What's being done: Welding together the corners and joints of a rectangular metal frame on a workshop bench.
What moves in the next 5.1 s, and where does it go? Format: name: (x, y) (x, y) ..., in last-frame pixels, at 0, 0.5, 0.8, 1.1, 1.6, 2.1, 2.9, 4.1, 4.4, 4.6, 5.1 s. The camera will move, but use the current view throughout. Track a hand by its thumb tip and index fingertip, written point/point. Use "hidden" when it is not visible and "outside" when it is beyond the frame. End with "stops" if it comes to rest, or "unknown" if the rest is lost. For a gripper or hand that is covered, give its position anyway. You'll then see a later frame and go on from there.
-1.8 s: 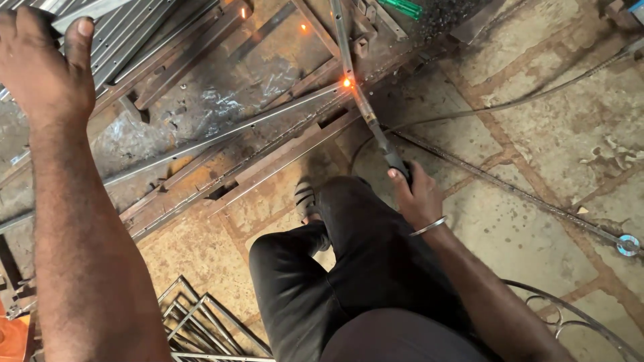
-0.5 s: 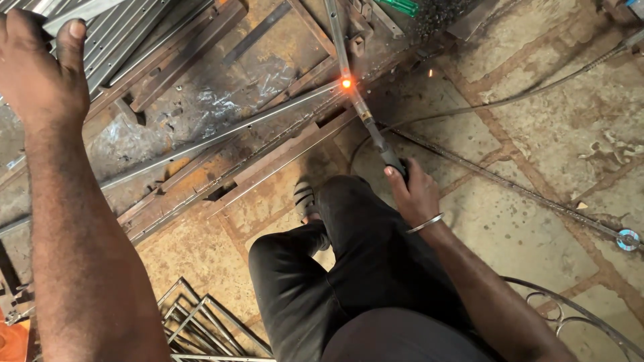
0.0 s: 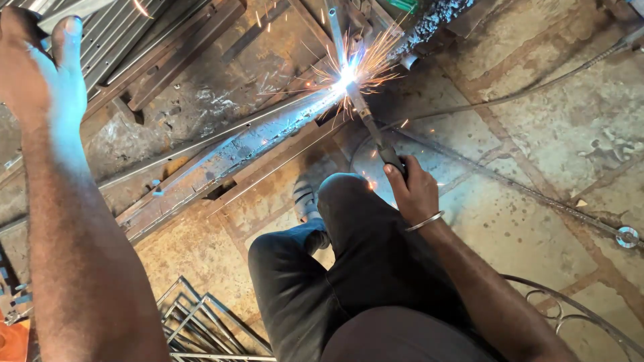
welding torch: (384, 147) (385, 148) (384, 148) (391, 144) (395, 129) (368, 66) (365, 67) (364, 70) (364, 70) (363, 74) (364, 75)
rectangular metal frame: (166, 85) (168, 85) (167, 85) (166, 87) (118, 106) (111, 113) stops
left hand: (68, 47)/(43, 42) (73, 46)/(46, 38) (70, 46)/(46, 38) (75, 50)/(47, 40) (99, 64)/(56, 68) (103, 72)/(54, 87) (105, 75)/(54, 88) (101, 75)/(52, 91) stops
right hand: (388, 165)/(396, 162) (387, 167)/(395, 163) (387, 165)/(397, 164) (394, 165)/(401, 162) (403, 156)/(397, 153) (375, 104)/(367, 106) (371, 103)/(364, 109) (371, 107)/(363, 112) stops

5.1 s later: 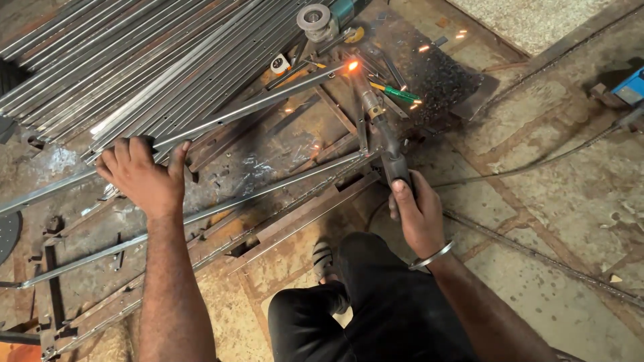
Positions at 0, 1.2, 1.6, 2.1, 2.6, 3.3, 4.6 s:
welding torch: (392, 153) (391, 157) (408, 163) (441, 192) (455, 201) (434, 216) (427, 214)
rectangular metal frame: (186, 175) (187, 176) (186, 175) (181, 181) (156, 147) (201, 156) (201, 163)
left hand: (188, 146)/(152, 153) (193, 145)/(152, 155) (191, 146)/(154, 155) (205, 157)/(181, 169) (203, 155)/(170, 150) (227, 172)/(212, 169) (223, 177)/(214, 179)
right hand: (398, 180)/(390, 181) (396, 183)/(388, 186) (414, 189)/(405, 181) (448, 212)/(443, 222) (460, 223)/(455, 233) (449, 238)/(442, 249) (441, 230)/(427, 237)

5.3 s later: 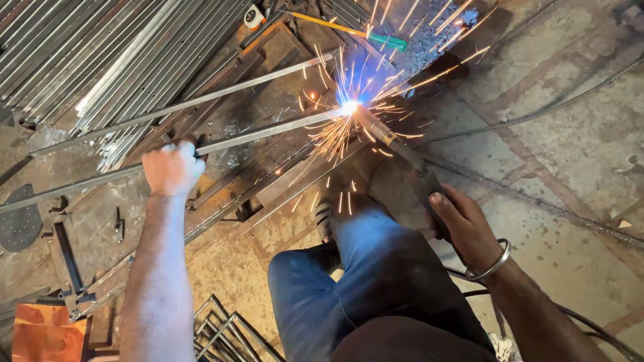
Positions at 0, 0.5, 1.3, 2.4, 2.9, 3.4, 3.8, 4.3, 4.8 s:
welding torch: (423, 176) (422, 176) (420, 176) (458, 174) (436, 163) (442, 164) (445, 168) (444, 174) (443, 173)
rectangular metal frame: (176, 134) (174, 133) (171, 132) (138, 155) (104, 204) (111, 199) (120, 193) (127, 187) (127, 182)
left hand: (200, 153)/(190, 154) (205, 146)/(191, 151) (200, 139)/(187, 144) (138, 162)/(128, 180) (99, 196)/(91, 210) (111, 193)/(103, 215) (117, 182)/(113, 208) (124, 179)/(118, 198) (127, 172)/(120, 195)
right hand: (435, 195)/(422, 199) (435, 195)/(421, 195) (431, 195)/(413, 187) (469, 195)/(465, 213) (452, 185)/(449, 194) (460, 187)/(455, 197) (463, 193)/(457, 202) stops

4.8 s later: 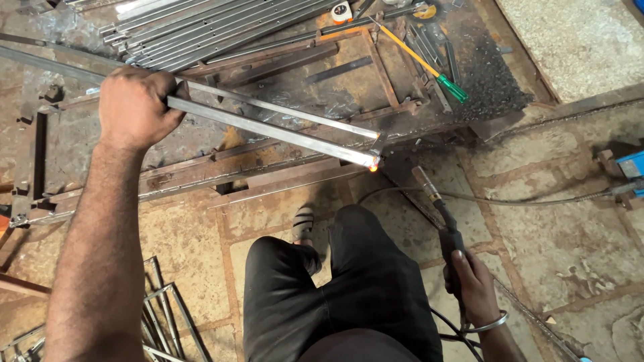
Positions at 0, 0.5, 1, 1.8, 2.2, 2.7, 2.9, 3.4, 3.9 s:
welding torch: (448, 226) (448, 226) (449, 227) (445, 242) (440, 240) (439, 238) (440, 239) (441, 238) (434, 242)
rectangular metal frame: (181, 96) (184, 95) (189, 90) (216, 102) (225, 108) (224, 109) (224, 110) (221, 107) (211, 103)
left hand: (188, 87)/(166, 103) (192, 89)/(168, 103) (196, 87)/(173, 96) (239, 118)/(218, 119) (237, 127)/(220, 125) (237, 130)/(219, 127) (237, 122)/(219, 129) (232, 127)/(216, 127) (231, 115)/(210, 117)
right hand: (457, 250)/(446, 257) (457, 250)/(445, 254) (458, 250)/(445, 256) (452, 271)/(438, 269) (448, 270)/(433, 275) (446, 267)/(430, 262) (447, 266)/(430, 251) (447, 267)/(431, 258) (442, 269)/(429, 274)

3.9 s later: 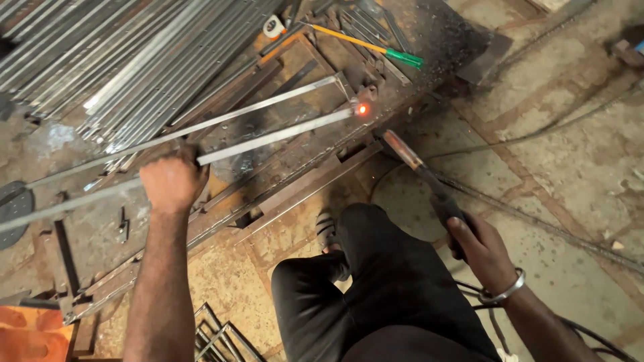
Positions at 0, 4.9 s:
welding torch: (439, 194) (416, 200)
rectangular metal frame: (184, 149) (153, 197)
left hand: (205, 152)/(189, 161) outside
right hand: (455, 219)/(447, 227) (433, 216)/(436, 221)

